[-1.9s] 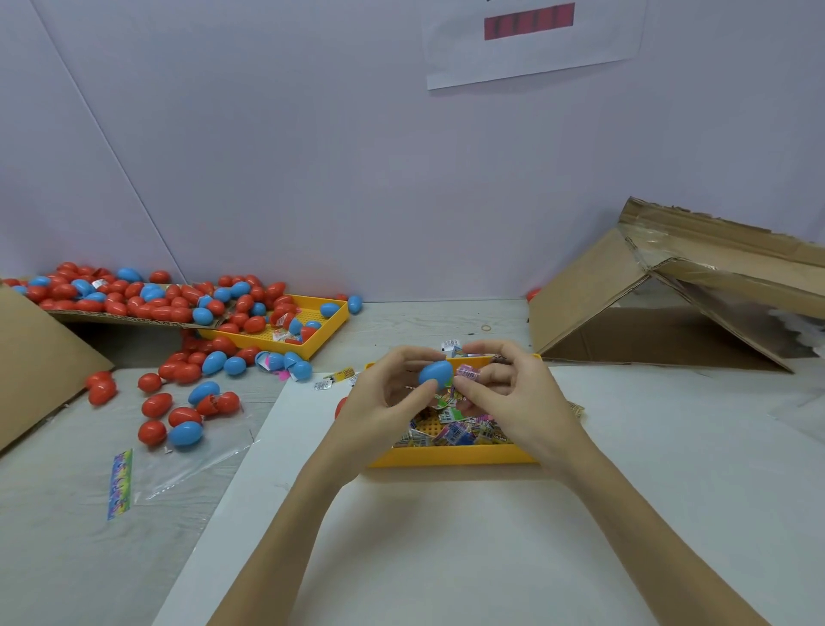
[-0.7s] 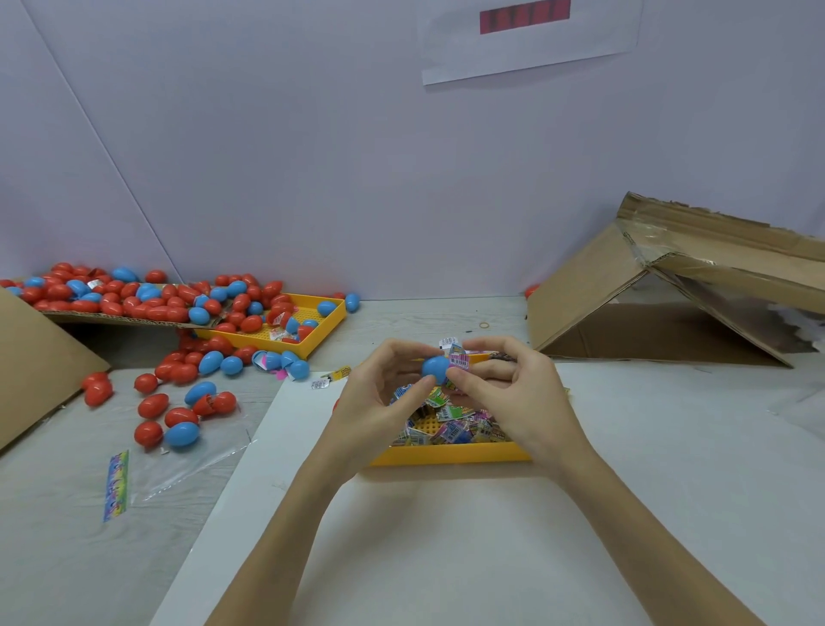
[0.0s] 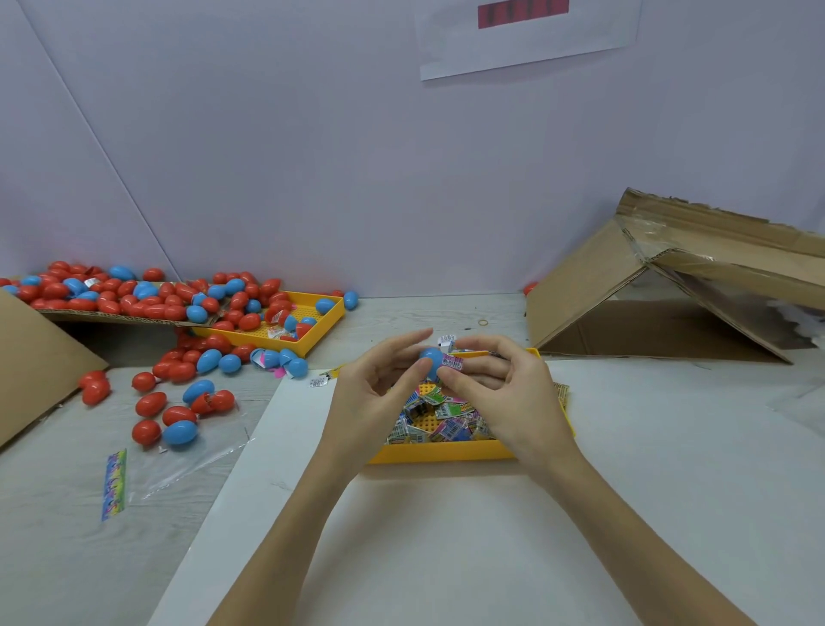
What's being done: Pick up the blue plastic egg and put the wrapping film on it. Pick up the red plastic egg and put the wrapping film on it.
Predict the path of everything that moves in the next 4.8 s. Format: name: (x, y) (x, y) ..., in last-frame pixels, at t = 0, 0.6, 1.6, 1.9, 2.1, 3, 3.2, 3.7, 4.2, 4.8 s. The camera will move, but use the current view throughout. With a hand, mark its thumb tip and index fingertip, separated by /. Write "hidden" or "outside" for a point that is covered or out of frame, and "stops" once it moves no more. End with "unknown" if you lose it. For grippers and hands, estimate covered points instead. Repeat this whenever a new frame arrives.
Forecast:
blue plastic egg: (433, 363) (433, 365) (439, 369) (446, 360) (537, 241) hidden hidden hidden hidden hidden
purple wrapping film: (451, 363) (444, 379) (437, 365) (445, 358) (537, 235) hidden hidden hidden hidden hidden
red plastic egg: hidden hidden hidden hidden hidden hidden hidden hidden (368, 353) (362, 393)
left hand: (426, 361)/(428, 331) (434, 373)/(430, 333) (420, 358)/(427, 336) (383, 338)/(407, 324) (341, 324)/(383, 342) (298, 320)/(306, 312) (269, 306)/(260, 304) (265, 310)/(259, 299) (356, 341)/(377, 328) (392, 352)/(405, 382)
right hand: (441, 372)/(456, 344) (446, 366)/(424, 367) (441, 360)/(416, 375) (450, 355)/(419, 374) (533, 247)/(494, 242) (485, 332)/(450, 342) (485, 333)/(447, 342) (480, 335)/(450, 343) (432, 398)/(427, 413) (430, 377)/(414, 376)

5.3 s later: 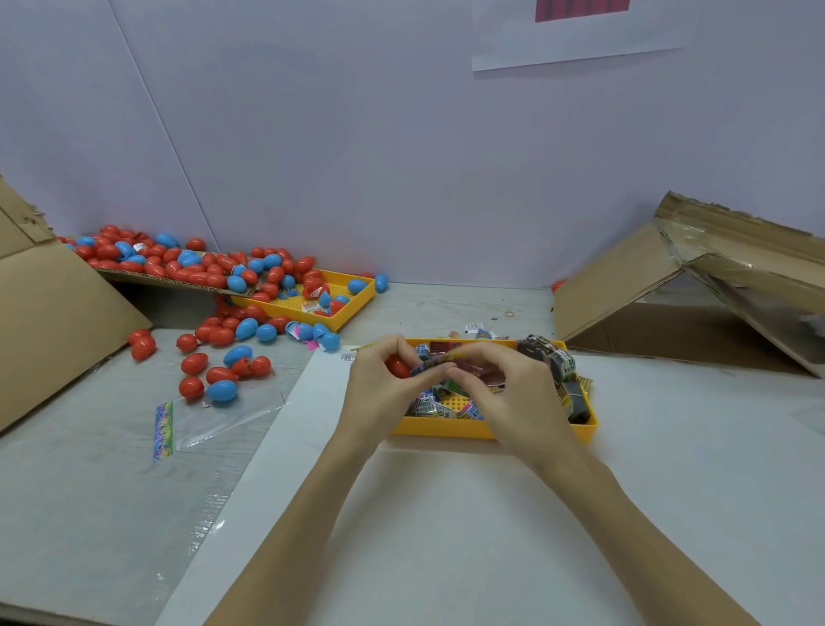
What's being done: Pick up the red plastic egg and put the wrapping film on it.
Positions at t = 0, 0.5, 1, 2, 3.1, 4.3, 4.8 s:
red plastic egg: (398, 367) (396, 365) (402, 371) (427, 363) (452, 362) (452, 354) (455, 350)
pink wrapping film: (436, 361) (454, 356) (445, 360) (486, 367) (469, 351) (469, 346) (471, 342)
blue wrapping film: hidden hidden (436, 355) (447, 494) stops
left hand: (453, 364)/(421, 369) (446, 358)/(428, 362) (447, 352)/(447, 368) (452, 366)/(432, 329) (462, 369)/(459, 340) (459, 368)/(452, 330) (454, 360)/(452, 322)
right hand: (450, 367)/(451, 348) (470, 353)/(463, 356) (449, 374)/(444, 360) (488, 345)/(485, 344) (473, 351)/(472, 351) (474, 354)/(472, 346) (477, 346)/(472, 344)

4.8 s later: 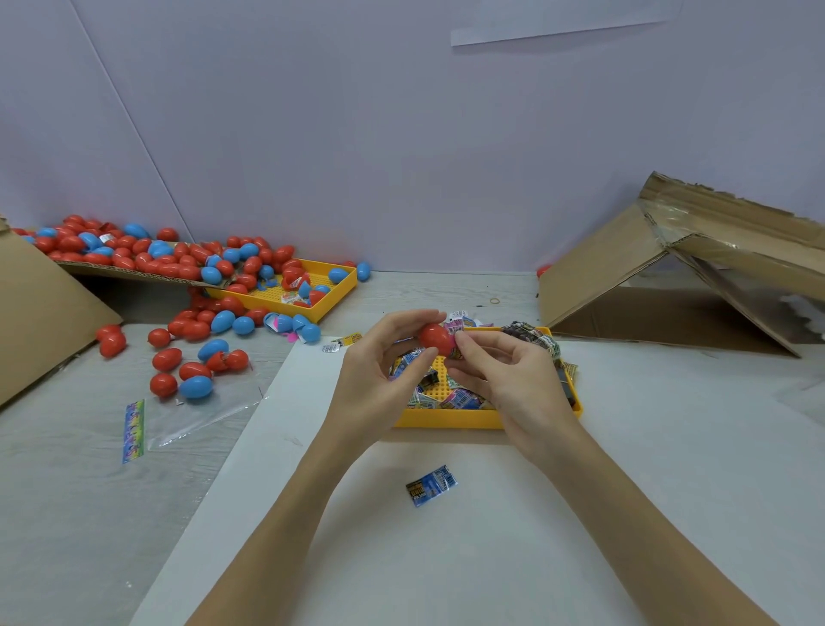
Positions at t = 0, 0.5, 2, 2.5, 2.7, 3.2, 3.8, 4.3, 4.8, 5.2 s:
red plastic egg: (436, 338) (433, 337) (706, 217) hidden hidden hidden hidden hidden hidden hidden
pink wrapping film: (452, 330) (452, 335) (706, 217) hidden hidden hidden hidden hidden hidden hidden
red plastic egg: hidden hidden hidden hidden hidden hidden hidden (341, 269) (421, 334) (411, 330)
left hand: (435, 349)/(433, 310) (435, 349)/(425, 305) (376, 317)/(397, 330) (343, 331)/(343, 321) (329, 302)/(319, 294) (278, 268)/(259, 254) (312, 269)/(301, 262) (358, 272)/(335, 263) (425, 344)/(441, 324) (421, 326)/(428, 321)
right hand: (459, 334)/(454, 332) (449, 338)/(444, 335) (629, 214)/(550, 200) (501, 315)/(477, 348) (488, 325)/(473, 362) (485, 322)/(471, 359) (474, 331)/(469, 371) (480, 329)/(475, 370) (462, 371)/(464, 358) (473, 351)/(473, 353)

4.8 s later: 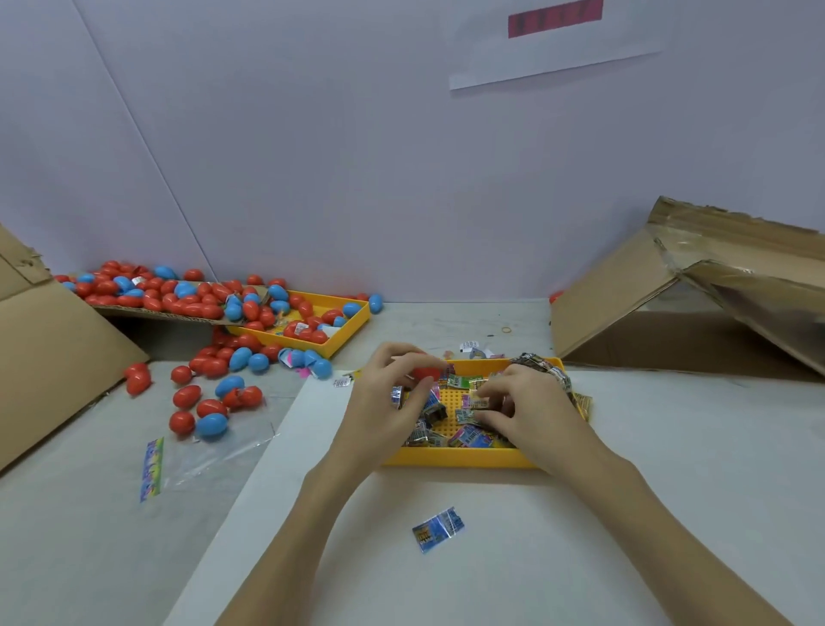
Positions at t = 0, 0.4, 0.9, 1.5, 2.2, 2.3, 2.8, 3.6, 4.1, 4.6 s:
red plastic egg: (425, 370) (415, 367) (404, 389) (393, 382) (416, 372) (424, 373) (442, 374) (427, 393) (432, 395) (437, 373)
yellow wrapping film: (478, 403) (480, 400) (461, 373) (447, 374) (467, 362) (469, 361) (470, 369) (467, 391) (466, 372) (469, 378)
left hand: (430, 380)/(445, 360) (424, 364)/(431, 358) (454, 382)/(448, 356) (438, 363)/(431, 382) (439, 372)/(436, 358) (441, 371)/(427, 351) (439, 373)/(449, 351) (463, 396)/(459, 382) (471, 398)/(463, 386) (427, 361)/(438, 359)
right hand: (470, 406)/(472, 392) (479, 386)/(480, 387) (471, 365)/(465, 367) (445, 392)/(443, 366) (478, 369)/(471, 366) (477, 372)/(473, 364) (480, 368)/(474, 367) (475, 385)/(468, 347) (473, 371)/(468, 371) (477, 377)/(473, 395)

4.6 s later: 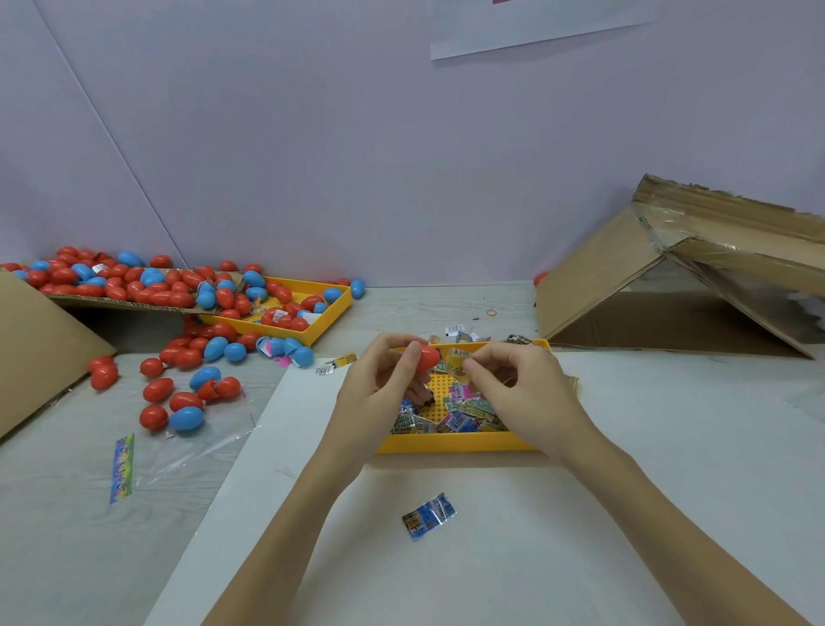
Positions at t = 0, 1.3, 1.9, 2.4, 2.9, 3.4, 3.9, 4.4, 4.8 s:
red plastic egg: (425, 358) (430, 365) (433, 364) (432, 357) (436, 363) (444, 364) (796, 213) hidden hidden
yellow wrapping film: (458, 361) (448, 363) (447, 368) (448, 363) (448, 372) (446, 365) (797, 212) hidden hidden
left hand: (415, 345)/(426, 343) (414, 354)/(436, 343) (427, 354)/(435, 335) (438, 374)/(427, 323) (435, 371)/(427, 328) (419, 349)/(428, 317) (369, 328)/(395, 338) (306, 284)/(304, 288) (312, 302)/(317, 291)
right hand: (466, 360)/(462, 379) (456, 364)/(451, 358) (452, 365)/(444, 360) (447, 356)/(428, 364) (445, 362)/(420, 369) (448, 351)/(422, 380) (566, 270)/(505, 287) (488, 340)/(464, 366) (479, 340)/(458, 367)

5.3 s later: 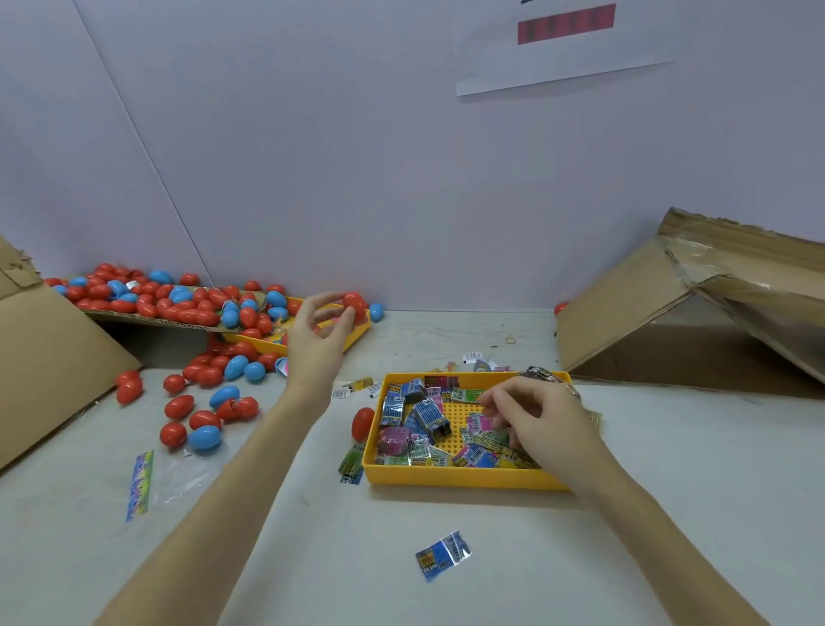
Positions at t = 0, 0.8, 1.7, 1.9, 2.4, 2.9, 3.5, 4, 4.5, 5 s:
red plastic egg: (352, 303) (432, 387) (418, 405) (413, 400) (418, 402) (453, 402) (462, 397) (460, 394) (456, 392) (458, 383)
pink wrapping film: hidden (477, 396) (462, 398) (464, 394) (472, 386) (497, 384) (492, 397) (491, 396) (489, 396) (483, 391)
left hand: (350, 308)/(342, 295) (444, 378)/(437, 374) (466, 397)/(458, 393) (457, 386)/(455, 386) (462, 392)/(464, 389) (476, 420)/(461, 380) (459, 399)/(472, 372) (453, 389)/(459, 371) (450, 387)/(456, 371) (455, 389)/(454, 365)
right hand: (499, 390)/(482, 406) (482, 400)/(472, 383) (474, 401)/(465, 394) (487, 400)/(475, 393) (485, 390)/(480, 383) (493, 383)/(498, 376) (495, 384)/(489, 392) (497, 375)/(483, 391) (498, 373)/(486, 396) (494, 374)/(480, 372)

